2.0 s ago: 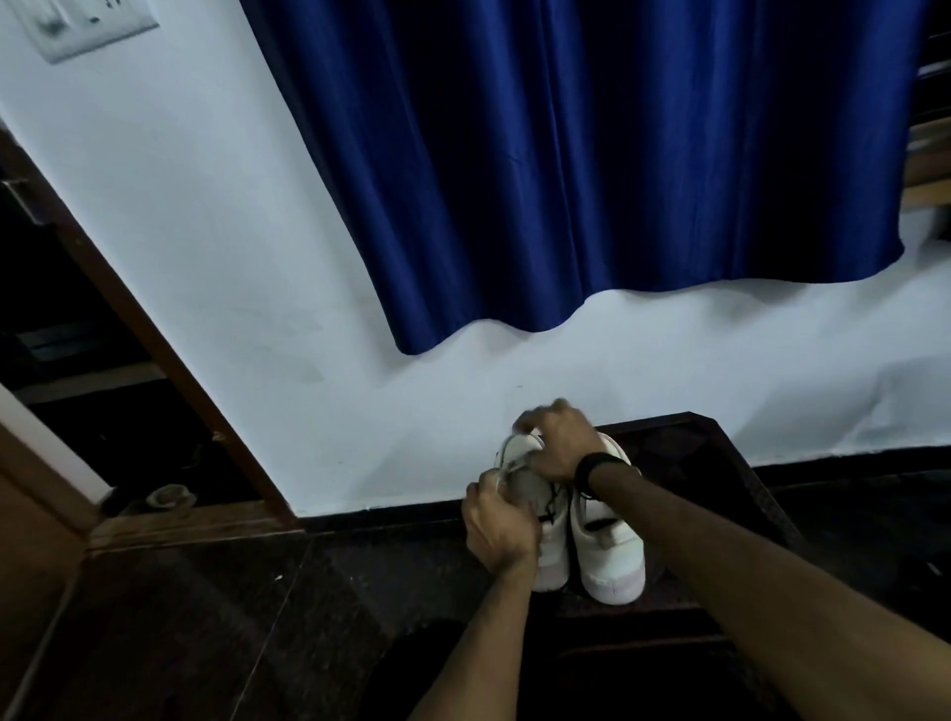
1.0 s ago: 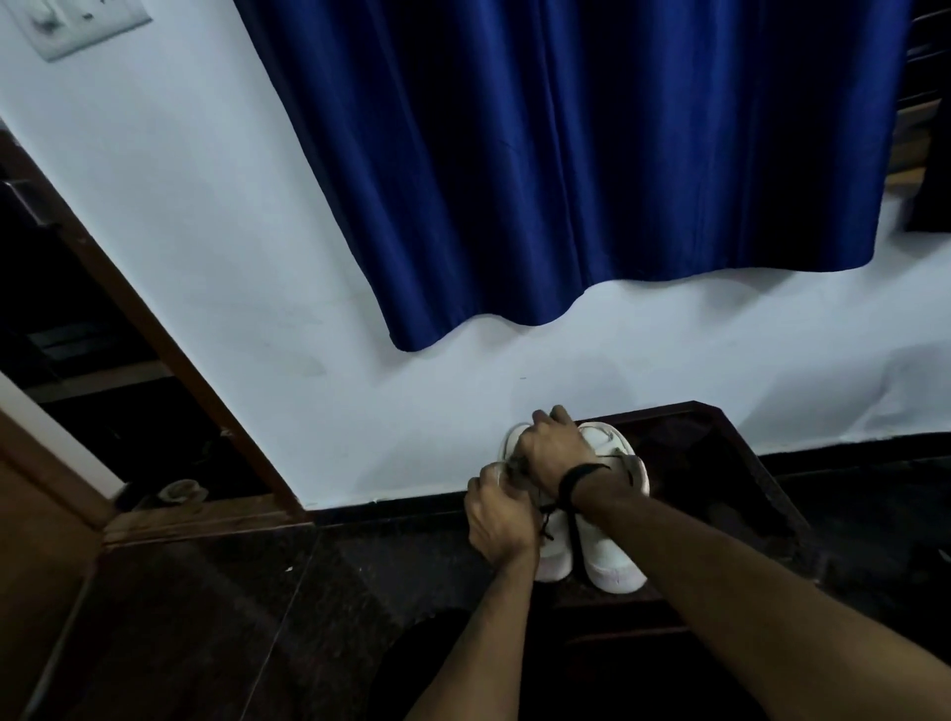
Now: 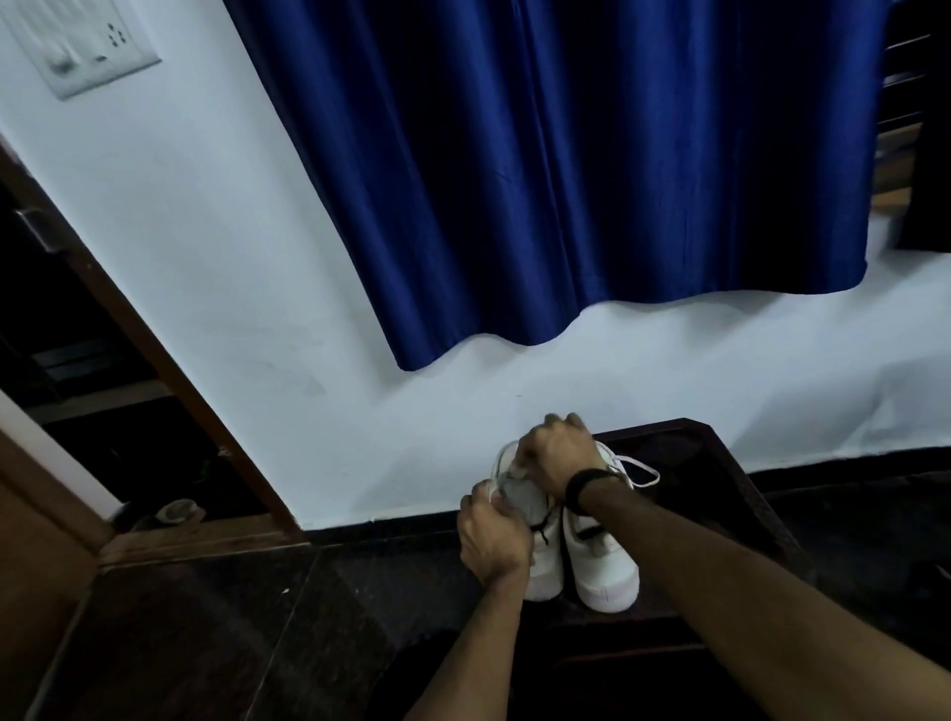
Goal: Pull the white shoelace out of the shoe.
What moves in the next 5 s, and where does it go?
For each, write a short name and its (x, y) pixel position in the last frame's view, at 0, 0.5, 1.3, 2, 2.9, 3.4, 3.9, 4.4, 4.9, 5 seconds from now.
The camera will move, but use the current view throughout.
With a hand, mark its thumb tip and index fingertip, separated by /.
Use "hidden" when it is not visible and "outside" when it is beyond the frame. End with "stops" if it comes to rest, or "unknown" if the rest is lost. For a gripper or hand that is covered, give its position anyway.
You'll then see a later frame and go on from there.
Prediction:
white shoelace: (632, 468) (660, 463) (655, 466) (645, 470) (542, 466) (479, 455) (539, 466) (472, 577) (507, 472) (503, 472)
left hand: (494, 495)/(494, 483) (526, 493)/(527, 487) (537, 472)/(531, 475) (544, 486)/(540, 486) (538, 474)/(539, 459) (403, 449)/(408, 455) (532, 467)/(536, 471) (495, 454)/(459, 456) (502, 485)/(511, 487) (503, 488)/(510, 481)
right hand: (528, 452)/(526, 452) (545, 463)/(550, 448) (550, 473)/(549, 467) (555, 483)/(552, 458) (559, 482)/(552, 472) (565, 482)/(553, 472) (555, 480)/(553, 481) (558, 487)/(539, 463) (533, 477)/(523, 462) (516, 469)/(519, 467)

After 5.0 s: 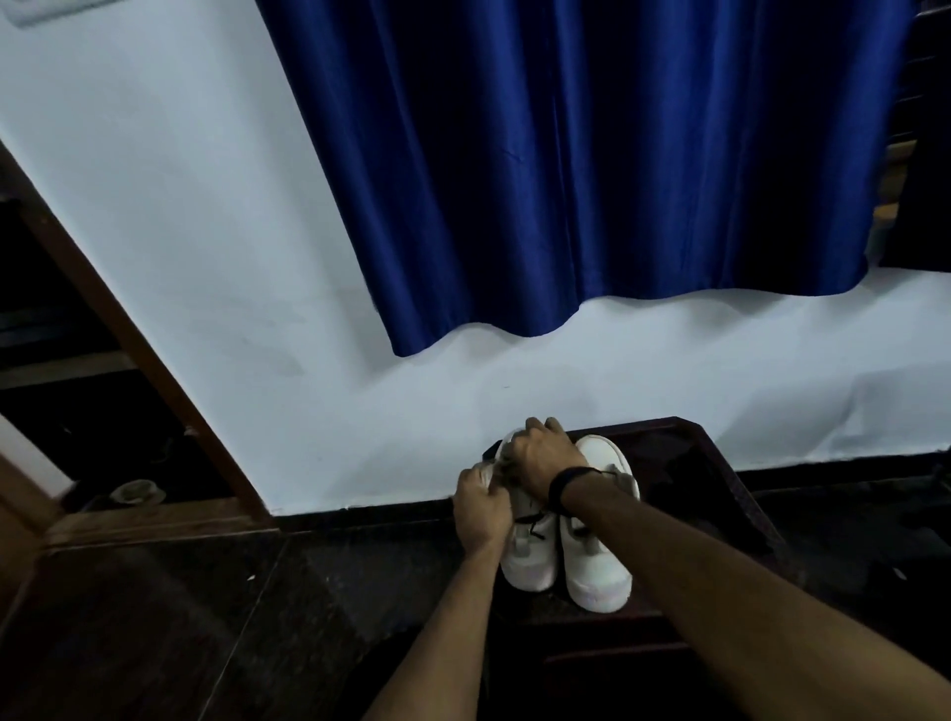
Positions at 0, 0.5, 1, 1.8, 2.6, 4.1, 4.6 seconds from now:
white shoelace: (496, 464) (522, 426) (519, 489) (516, 487) (504, 483) (516, 486) (623, 429)
left hand: (496, 480)/(503, 474) (496, 475)/(491, 461) (496, 481)/(491, 478) (491, 486)/(488, 464) (491, 480)/(489, 465) (496, 462)/(515, 431) (526, 445)/(539, 441)
right hand: (511, 462)/(513, 459) (547, 395)/(540, 403) (522, 439)/(532, 450) (550, 429)/(551, 401) (520, 455)/(509, 432) (527, 444)/(549, 430) (552, 461)/(553, 426)

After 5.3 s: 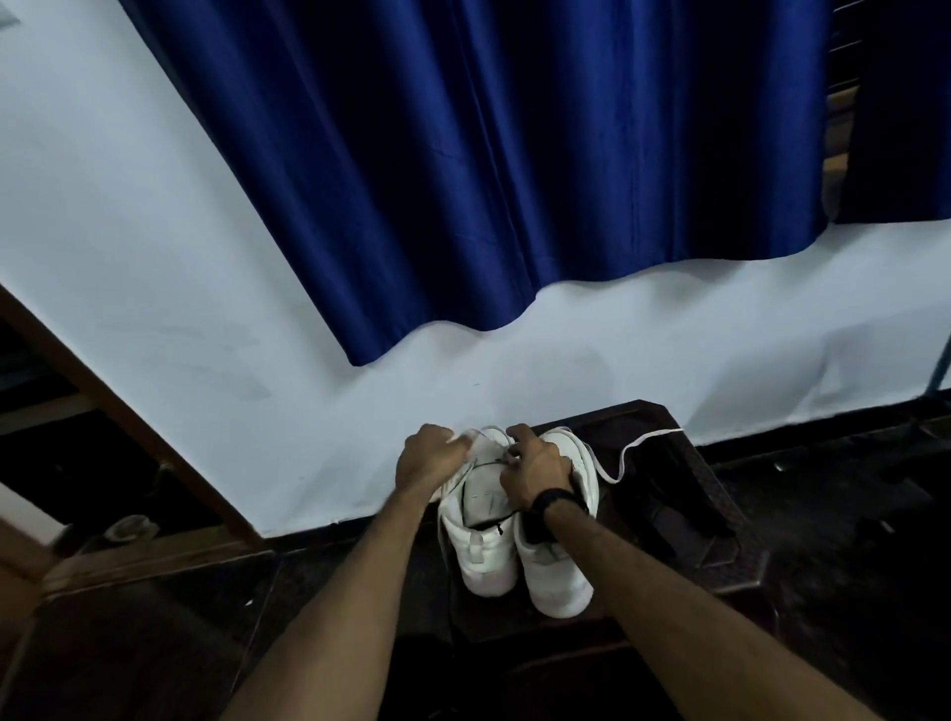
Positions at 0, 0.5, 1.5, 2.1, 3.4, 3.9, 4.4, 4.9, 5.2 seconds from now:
white shoelace: (487, 443) (504, 450) (494, 444) (476, 436) (408, 544) (438, 541) (460, 410) (455, 427) (454, 414)
left hand: (463, 431)/(463, 453) (461, 438)/(447, 405) (479, 450)/(482, 450) (450, 431)/(462, 434) (390, 427)/(376, 430) (441, 480)/(445, 484) (452, 440)/(463, 439) (469, 427)/(462, 408) (458, 453)/(467, 453)
right hand: (516, 466)/(507, 433) (510, 461)/(510, 442) (510, 468)/(511, 445) (512, 466)/(512, 447) (483, 475)/(472, 448) (470, 463)/(466, 464) (462, 392)/(453, 390) (483, 423)/(481, 432) (463, 363)/(452, 382)

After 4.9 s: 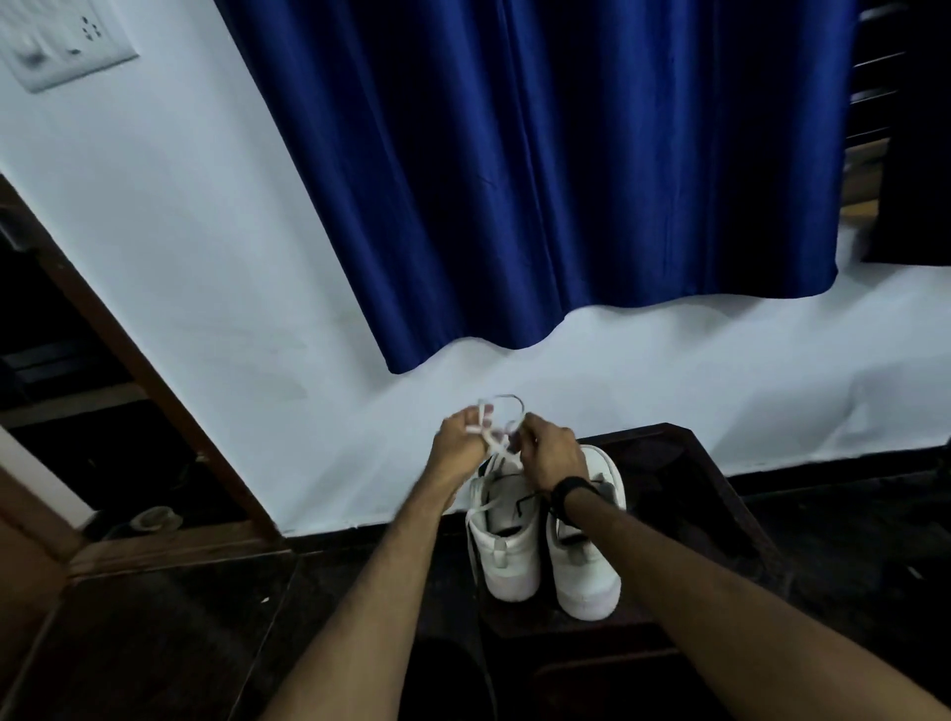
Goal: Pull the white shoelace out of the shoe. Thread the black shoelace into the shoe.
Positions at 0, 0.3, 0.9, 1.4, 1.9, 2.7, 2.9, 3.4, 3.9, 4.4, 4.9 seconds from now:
white shoelace: (495, 433) (494, 421) (480, 423) (464, 411) (397, 396) (346, 509) (349, 542) (374, 654) outside outside hidden
left hand: (508, 433)/(502, 416) (494, 458)/(502, 459) (473, 425)/(492, 409) (462, 391)/(475, 403) (399, 375)/(417, 374) (357, 475)/(373, 482) (353, 504)/(371, 523) (373, 661)/(383, 668) (383, 691)/(393, 700) (427, 562)/(429, 559) (563, 491)/(530, 522)
right hand: (520, 431)/(517, 440) (509, 373)/(499, 389) (512, 424)/(496, 435) (505, 472)/(490, 441) (450, 452)/(443, 469) (364, 531)/(366, 512) (371, 544)/(365, 560) (393, 667)/(406, 657) (412, 713)/(414, 680) (405, 552)/(399, 531) (579, 494)/(615, 460)

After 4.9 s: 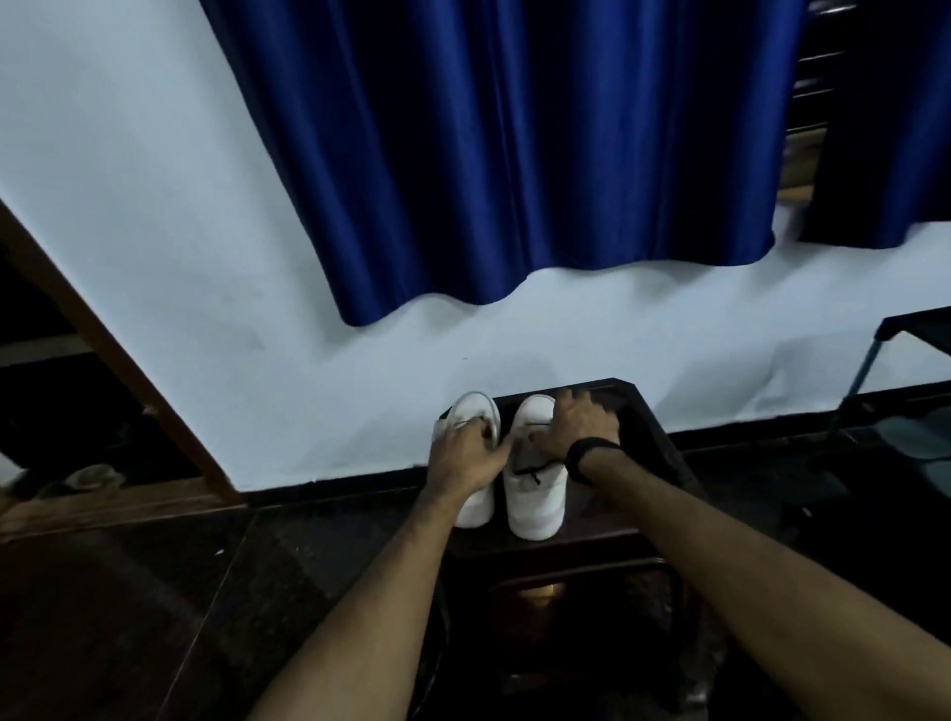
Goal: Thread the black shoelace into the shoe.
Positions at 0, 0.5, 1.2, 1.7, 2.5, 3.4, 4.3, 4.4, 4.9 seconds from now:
black shoelace: hidden hidden (586, 444) (567, 378) (594, 369) (598, 360) (614, 409) (615, 410) (572, 438)
left hand: (516, 429)/(485, 457) (516, 425)/(494, 440) (552, 424)/(553, 404) (547, 363)/(559, 377) (588, 312)/(593, 343) (642, 330)/(638, 330) (615, 367)/(614, 383) (615, 371)/(612, 389) (528, 385)/(532, 402)
right hand: (530, 432)/(564, 403) (557, 409)/(574, 420) (599, 450)/(588, 441) (608, 376)/(602, 381) (600, 303)/(590, 313) (619, 285)/(602, 292) (646, 382)/(651, 367) (629, 375)/(610, 337) (643, 334)/(633, 343)

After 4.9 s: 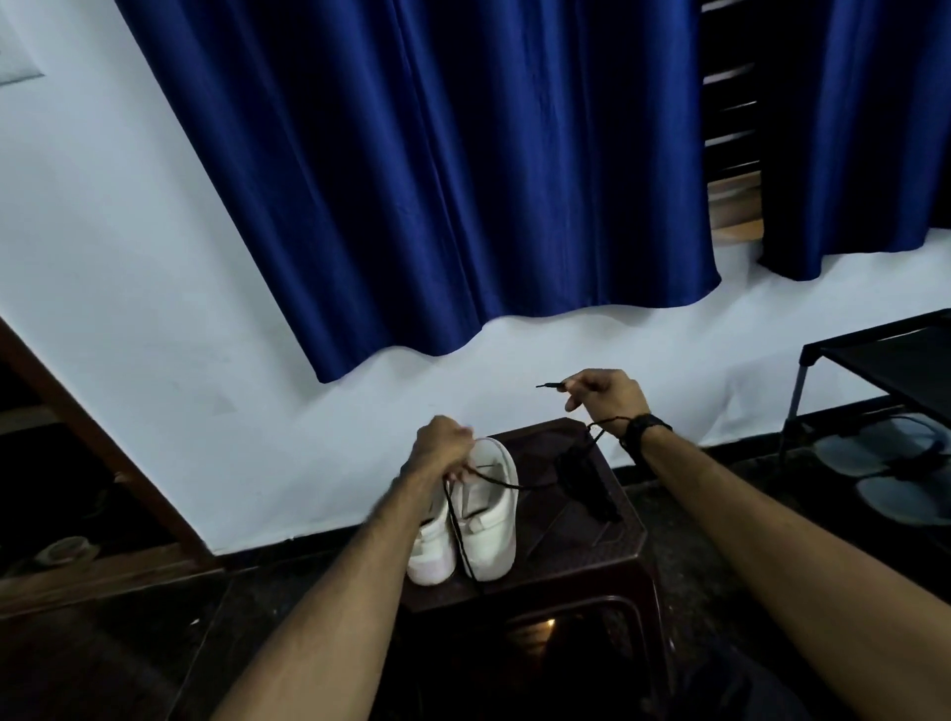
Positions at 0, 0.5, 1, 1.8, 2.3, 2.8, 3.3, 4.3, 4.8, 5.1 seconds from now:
black shoelace: (513, 485) (501, 526) (524, 473) (533, 461) (532, 458) (524, 454) (515, 454) (495, 547) (467, 450) (472, 430)
white sneaker: (484, 508) (484, 508) (500, 497) (514, 496) (521, 498) (512, 499) (500, 500) stops
left hand: (470, 435)/(476, 451) (471, 473)/(451, 465) (474, 480)/(472, 477) (486, 480)/(490, 470) (489, 478)/(499, 467) (484, 467)/(479, 462) (472, 465)/(468, 469) (460, 476)/(461, 471) (459, 479)/(454, 467) (464, 476)/(462, 458)
right hand: (569, 382)/(561, 391) (505, 416)/(505, 425) (493, 434)/(494, 439) (505, 432)/(499, 439) (505, 433)/(503, 440) (486, 445)/(480, 444) (482, 444)/(468, 428) (468, 453)/(486, 458) (473, 458)/(491, 460) (486, 395)/(483, 403)

